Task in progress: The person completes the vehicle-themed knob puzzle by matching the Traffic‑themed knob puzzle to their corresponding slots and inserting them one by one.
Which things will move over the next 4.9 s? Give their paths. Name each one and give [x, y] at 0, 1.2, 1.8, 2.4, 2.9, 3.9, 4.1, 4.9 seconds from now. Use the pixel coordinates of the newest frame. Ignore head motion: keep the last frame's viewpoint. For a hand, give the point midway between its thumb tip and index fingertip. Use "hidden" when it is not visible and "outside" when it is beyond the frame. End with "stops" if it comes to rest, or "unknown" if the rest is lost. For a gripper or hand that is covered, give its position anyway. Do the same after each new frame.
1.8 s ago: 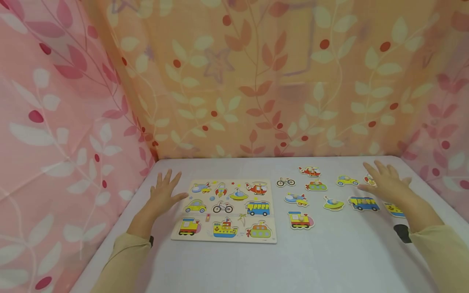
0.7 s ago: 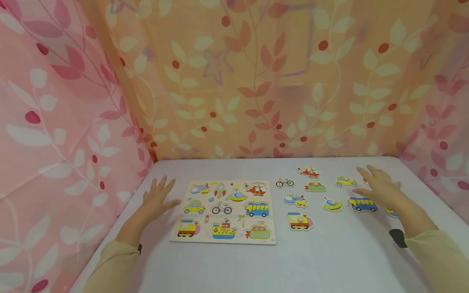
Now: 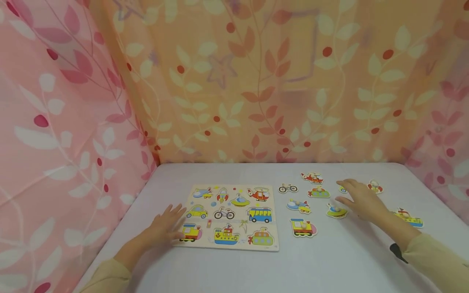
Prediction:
blue and yellow airplane puzzle piece: [299, 207] [299, 207] [298, 207] [298, 206] [292, 202] [272, 195] [269, 196] [255, 193]
right hand: [337, 192] [297, 205] [296, 206] [296, 206] [290, 201] [270, 193] [266, 192] [251, 190]

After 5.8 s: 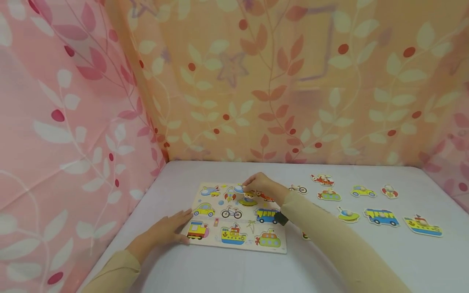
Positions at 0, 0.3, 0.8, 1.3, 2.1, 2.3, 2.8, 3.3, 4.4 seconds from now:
blue and yellow airplane puzzle piece: [245, 191] [238, 190] [229, 190] [220, 188] [213, 189] [212, 190] stops
right hand: [242, 189] [236, 188] [227, 189] [219, 188] [212, 190] [211, 189] [207, 190] [208, 190] [244, 180]

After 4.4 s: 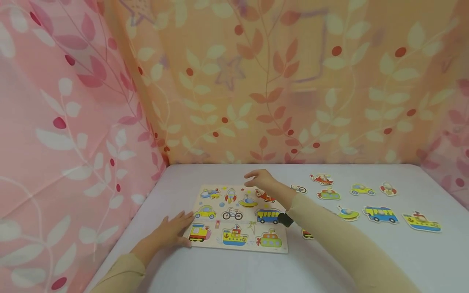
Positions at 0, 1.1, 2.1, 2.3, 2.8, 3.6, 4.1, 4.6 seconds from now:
right hand: [244, 181] [271, 183] [290, 186] [294, 187] [305, 188] [322, 194] [335, 192] [350, 189]

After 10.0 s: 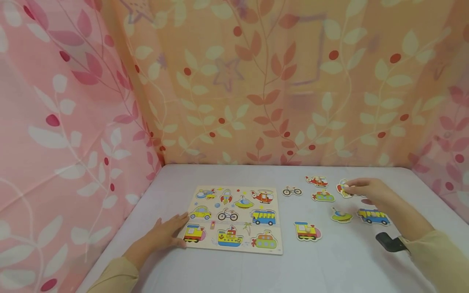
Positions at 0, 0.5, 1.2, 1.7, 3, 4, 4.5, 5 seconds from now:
rocket puzzle piece with red fins: [344, 189] [328, 190] [320, 190] [313, 190] [291, 193] [277, 193] [268, 195] [262, 196]
right hand: [345, 189] [328, 191] [319, 192] [313, 192] [290, 194] [275, 194] [268, 196] [261, 197]

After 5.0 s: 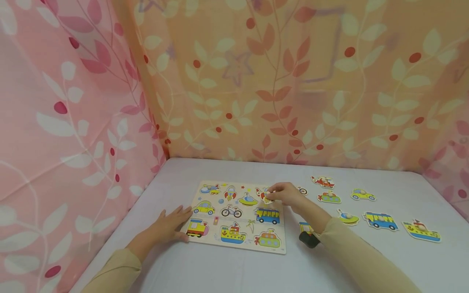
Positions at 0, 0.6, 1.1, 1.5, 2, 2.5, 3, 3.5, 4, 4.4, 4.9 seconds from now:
rocket puzzle piece with red fins: [267, 195] [259, 196] [253, 195] [248, 195] [241, 194] [235, 193] [232, 193] stops
right hand: [266, 196] [258, 197] [252, 196] [247, 196] [240, 194] [234, 193] [231, 193] [228, 193] [232, 190] [244, 189] [267, 189]

